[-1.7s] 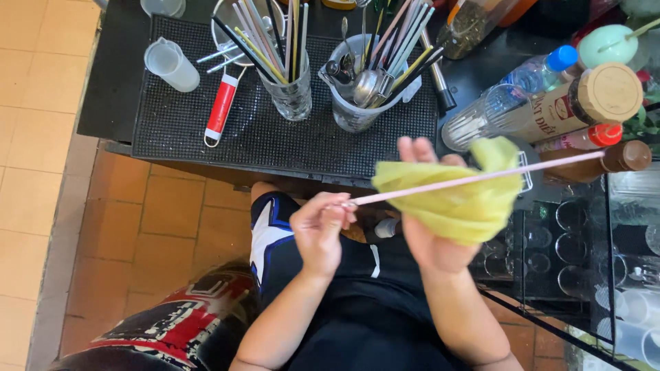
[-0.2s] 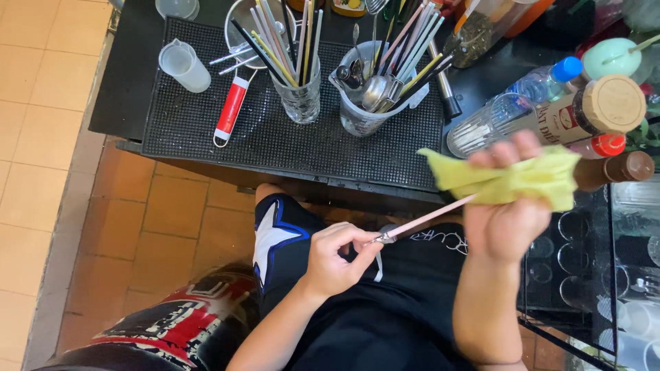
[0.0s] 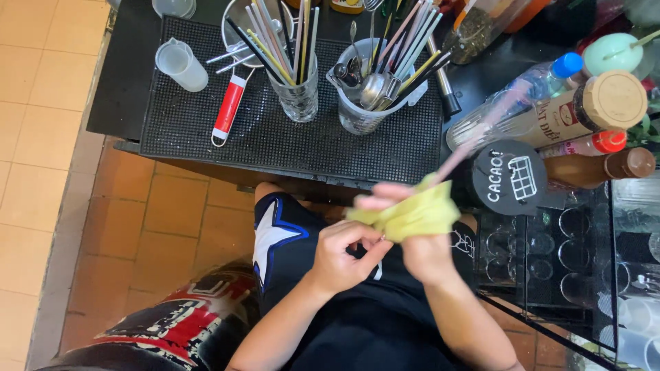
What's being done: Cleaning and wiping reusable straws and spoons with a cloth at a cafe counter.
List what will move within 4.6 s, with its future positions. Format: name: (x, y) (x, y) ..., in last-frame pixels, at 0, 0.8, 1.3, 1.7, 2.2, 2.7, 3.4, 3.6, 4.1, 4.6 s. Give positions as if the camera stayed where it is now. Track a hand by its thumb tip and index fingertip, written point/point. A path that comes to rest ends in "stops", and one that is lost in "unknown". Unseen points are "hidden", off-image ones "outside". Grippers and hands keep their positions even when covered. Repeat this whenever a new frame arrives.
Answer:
yellow cloth: (412, 213) (418, 236) (417, 234) (415, 236) (418, 243) (411, 243) (405, 245) stops
pink straw spoon: (454, 162) (208, 68) (312, 64) (312, 64) (312, 64) (312, 64) (312, 64) hidden hidden hidden
pink straw spoon: (399, 35) (399, 35) (399, 35) (399, 35) (407, 22) (379, 18) (362, 82) (363, 59) (357, 40) (350, 61)
left hand: (387, 242)/(381, 236) (183, 62)/(186, 41) (311, 54)/(306, 46) (362, 57)/(360, 40) (404, 26)/(399, 23) (387, 6)/outside (365, 107)/(376, 99) (377, 96)/(384, 72) (362, 75)/(356, 18) (370, 77)/(358, 70)
right hand: (407, 212)/(388, 187) (415, 234)/(395, 210) (400, 239)/(384, 213) (398, 239)/(384, 213) (402, 245)/(389, 216) (396, 247)/(384, 219) (390, 249)/(378, 221) (387, 252)/(376, 224) stops

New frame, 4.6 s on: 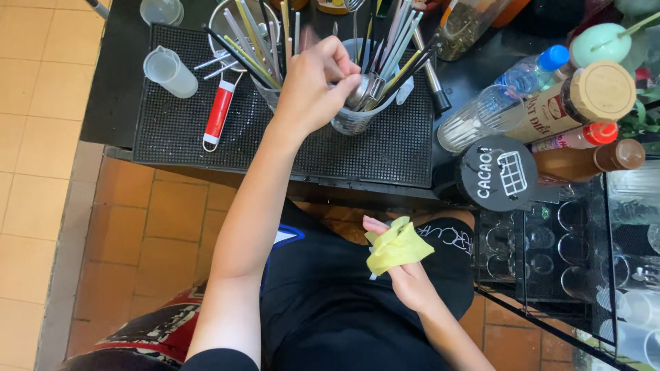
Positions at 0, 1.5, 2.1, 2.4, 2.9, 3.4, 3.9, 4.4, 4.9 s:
yellow cloth: (398, 246) (407, 239) (403, 241) (392, 242) (391, 210) (383, 186) (406, 174) (436, 158) (408, 189)
pink straw spoon: (335, 60) (330, 80) (293, 101) (337, 119) (330, 119) (378, 141) (414, 165) (428, 167) (425, 175)
left hand: (356, 76)/(343, 69) (352, 60)/(318, 68) (261, 144)/(240, 152) (320, 177)/(306, 183) (340, 188)/(347, 184) (364, 211)/(370, 210) (376, 231)/(382, 231) (368, 222)/(375, 220) (360, 229)/(363, 228)
right hand: (380, 252)/(367, 226) (386, 244)/(380, 211) (389, 245)/(379, 220) (379, 248)/(368, 222) (388, 216)/(397, 187) (378, 194)/(367, 169) (417, 151)/(419, 130) (451, 145)/(448, 130) (413, 183)/(412, 176)

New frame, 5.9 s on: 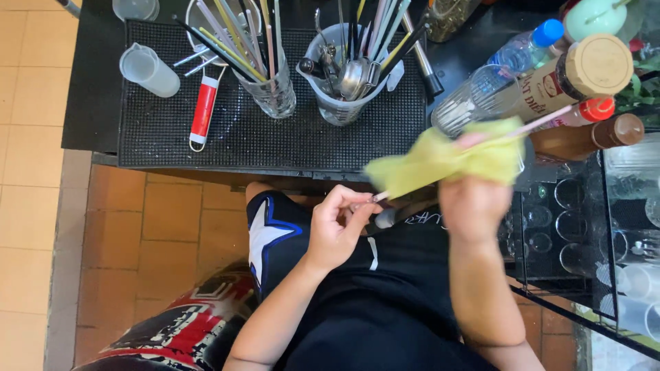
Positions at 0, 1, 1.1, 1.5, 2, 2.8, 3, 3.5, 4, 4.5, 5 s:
yellow cloth: (449, 158) (384, 209) (383, 216) (387, 204) (391, 209) (393, 218) (393, 219) (395, 223) (391, 224) stops
pink straw spoon: (469, 153) (329, 159) (313, 154) (88, 27) (264, 54) hidden hidden hidden hidden hidden hidden
black straw spoon: hidden hidden hidden hidden hidden (397, 29) (400, 12) (360, 15) (319, 29) (334, 13) (328, 36)
left hand: (371, 206)/(368, 201) (327, 154)/(333, 148) (300, 137)/(309, 132) (67, 5)/outside (250, 30)/(238, 14) (394, 40)/(389, 32) (393, 29)/(388, 25) outside (313, 14)/(295, 12) (336, 21)/(324, 18) outside
right hand: (476, 154)/(480, 142) (371, 214)/(352, 205) (370, 224)/(352, 215) (374, 218)/(367, 187) (375, 224)/(368, 191) (376, 234)/(372, 201) (377, 234)/(373, 203) (381, 237)/(376, 209) (376, 237)/(372, 208) stops

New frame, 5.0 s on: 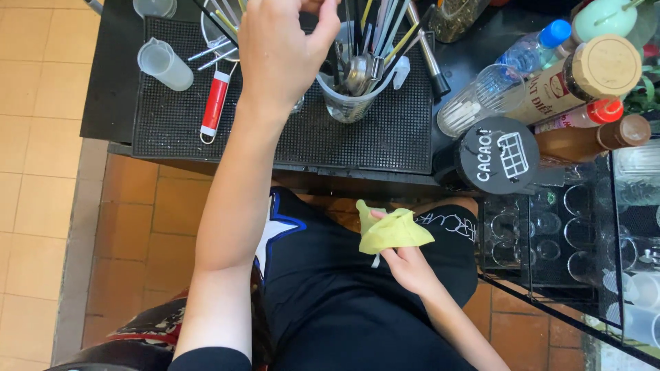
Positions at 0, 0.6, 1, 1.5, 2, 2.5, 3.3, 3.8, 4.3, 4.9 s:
yellow cloth: (393, 231) (394, 232) (392, 232) (391, 233) (393, 232) (395, 229) (394, 226) (390, 225) (402, 199) (402, 180)
black straw spoon: (334, 46) (334, 45) (304, 91) (322, 73) (328, 20) (323, 40) (276, 56) (310, 105) (343, 93) (350, 101)
left hand: (333, 2)/(324, 2) (339, 56)/(335, 56) (272, 65)/(324, 65) (334, 104)/(339, 85) (337, 56)/(326, 7) (337, 59)/(335, 35) (262, 18)/(281, 25) (317, 186)/(326, 177) (343, 187)/(350, 179) (342, 192)/(346, 178)
right hand: (378, 244)/(374, 214) (377, 244)/(374, 215) (378, 246)/(372, 216) (376, 248)/(371, 216) (376, 248)/(371, 217) (376, 243)/(372, 215) (383, 236)/(374, 211) (379, 234)/(371, 209) (402, 207)/(396, 185) (399, 180)/(395, 160)

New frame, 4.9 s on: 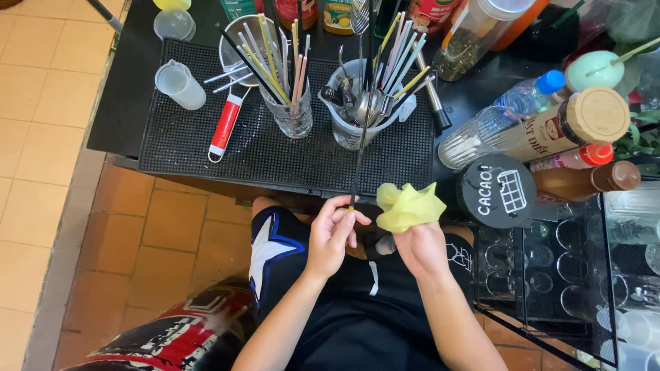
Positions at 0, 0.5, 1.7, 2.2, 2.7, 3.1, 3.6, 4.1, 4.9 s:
yellow cloth: (409, 206) (395, 200) (401, 197) (505, 166) (407, 197) (525, 137) (377, 225) (393, 240) (388, 247)
black straw spoon: (365, 129) (380, 156) (433, 150) (469, 184) (460, 159) (459, 172) (411, 177) (312, 155) (284, 76)
left hand: (352, 215)/(356, 201) (358, 231)/(364, 221) (370, 243)/(372, 232) (367, 231)/(371, 218) (368, 225)/(370, 218) (345, 224)/(357, 225) (359, 228)/(358, 222) (303, 150)/(313, 148) (289, 77)/(280, 73)
right hand: (406, 206)/(403, 187) (399, 206)/(385, 183) (398, 204)/(397, 191) (521, 168)/(511, 145) (399, 203)/(395, 191) (535, 131)/(556, 96) (376, 233)/(371, 208) (379, 249)/(362, 234) (385, 254)/(373, 241)

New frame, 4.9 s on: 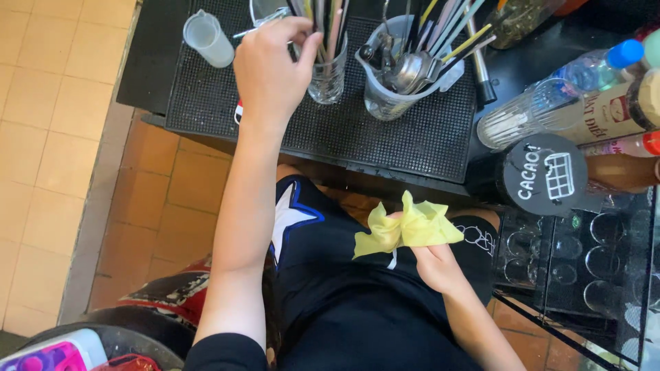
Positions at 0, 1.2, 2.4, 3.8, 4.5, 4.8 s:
yellow cloth: (410, 226) (416, 228) (411, 229) (415, 229) (400, 219) (395, 183)
black straw spoon: hidden (452, 46) (407, 63) (379, 105) (372, 120) (386, 125)
left hand: (318, 33)/(309, 27) outside (418, 30)/outside (369, 104)/(366, 99) (349, 178)/(357, 171) (376, 201)/(381, 194)
right hand: (406, 233)/(395, 218) (413, 237)/(404, 216) (405, 241)/(399, 218) (408, 240)/(404, 217) (398, 228)/(393, 206) (403, 187)/(387, 172)

